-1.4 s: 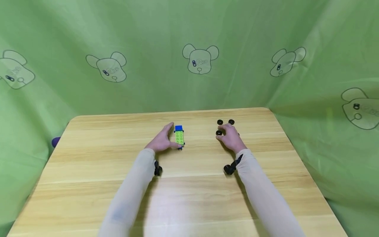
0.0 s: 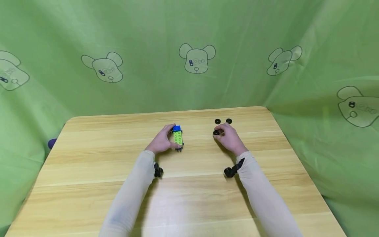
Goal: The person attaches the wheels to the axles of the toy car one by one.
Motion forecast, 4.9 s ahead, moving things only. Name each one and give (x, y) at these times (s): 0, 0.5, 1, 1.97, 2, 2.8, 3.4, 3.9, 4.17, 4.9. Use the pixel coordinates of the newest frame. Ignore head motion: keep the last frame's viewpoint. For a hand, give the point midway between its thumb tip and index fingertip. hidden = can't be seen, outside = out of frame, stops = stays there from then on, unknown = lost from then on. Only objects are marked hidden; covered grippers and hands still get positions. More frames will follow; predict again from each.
green and blue toy car: (178, 138) (178, 139) (178, 139) (178, 143) (178, 143) (180, 144) stops
black toy wheel: (216, 133) (214, 132) (212, 133) (208, 135) (208, 135) (201, 139) (191, 146) (188, 149) stops
left hand: (187, 134) (187, 136) (188, 137) (186, 141) (186, 141) (188, 143) stops
right hand: (223, 132) (221, 132) (219, 132) (215, 134) (215, 134) (208, 139) (199, 146) (196, 150) stops

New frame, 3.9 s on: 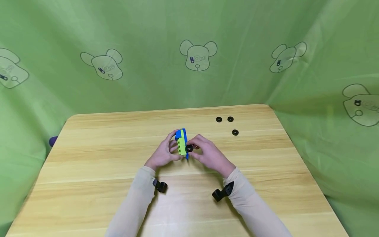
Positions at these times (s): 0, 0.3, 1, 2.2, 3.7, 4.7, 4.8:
right hand: (197, 148) (197, 149) (195, 150) (197, 150) (198, 150) (211, 141) (214, 140)

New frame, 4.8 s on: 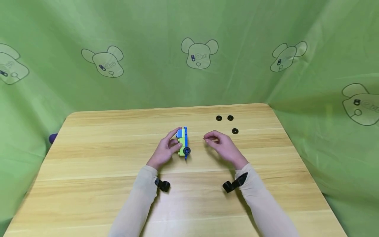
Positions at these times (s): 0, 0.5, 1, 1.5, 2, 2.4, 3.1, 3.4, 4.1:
black toy wheel: (235, 131) (235, 131) (235, 131) (235, 131) (235, 131) (235, 131) (237, 131) (233, 131) (228, 133)
right hand: (214, 138) (228, 134) (238, 130) (242, 129) (242, 129) (242, 130) (243, 131) (240, 131) (235, 133)

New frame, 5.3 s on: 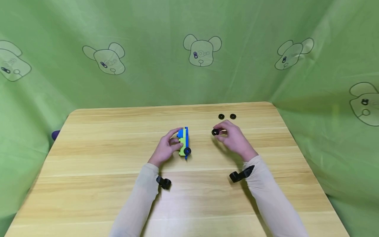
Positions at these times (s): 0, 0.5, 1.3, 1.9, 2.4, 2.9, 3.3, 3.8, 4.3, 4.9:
black toy wheel: (215, 132) (207, 133) (197, 134) (192, 135) (191, 136) stops
right hand: (223, 133) (215, 133) (205, 135) (201, 136) (199, 136) (198, 136) (196, 136) (199, 134) stops

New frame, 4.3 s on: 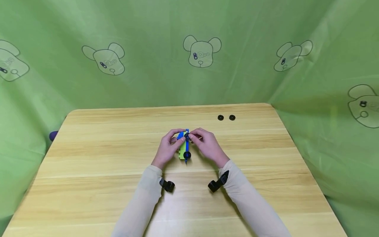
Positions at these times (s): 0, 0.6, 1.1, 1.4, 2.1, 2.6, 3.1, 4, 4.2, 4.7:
green and blue toy car: (184, 145) (185, 146) (186, 146) (186, 146) (187, 146) (186, 141) (183, 137) (185, 136) stops
black toy wheel: (187, 155) (188, 156) (189, 156) (189, 157) (190, 155) (191, 151) (189, 143) (193, 138) stops
black toy wheel: (187, 137) (188, 137) (188, 137) (189, 138) (190, 136) (188, 132) (183, 126) (184, 125) (184, 124) (183, 128)
left hand: (194, 134) (194, 134) (196, 135) (196, 135) (194, 137) (192, 134) (188, 130) (187, 129) (187, 129) (191, 135)

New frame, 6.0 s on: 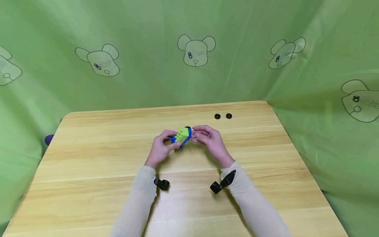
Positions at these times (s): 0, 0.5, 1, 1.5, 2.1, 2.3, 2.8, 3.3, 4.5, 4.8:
green and blue toy car: (182, 136) (183, 141) (184, 144) stops
black toy wheel: (217, 117) (217, 117) (217, 117) (217, 117) (217, 117) (217, 117) (217, 117) (218, 116) (213, 120) (210, 122)
right hand: (203, 131) (200, 132) (198, 134) (199, 134) (220, 124) (226, 120) (225, 114) (225, 117) (222, 120) (218, 122)

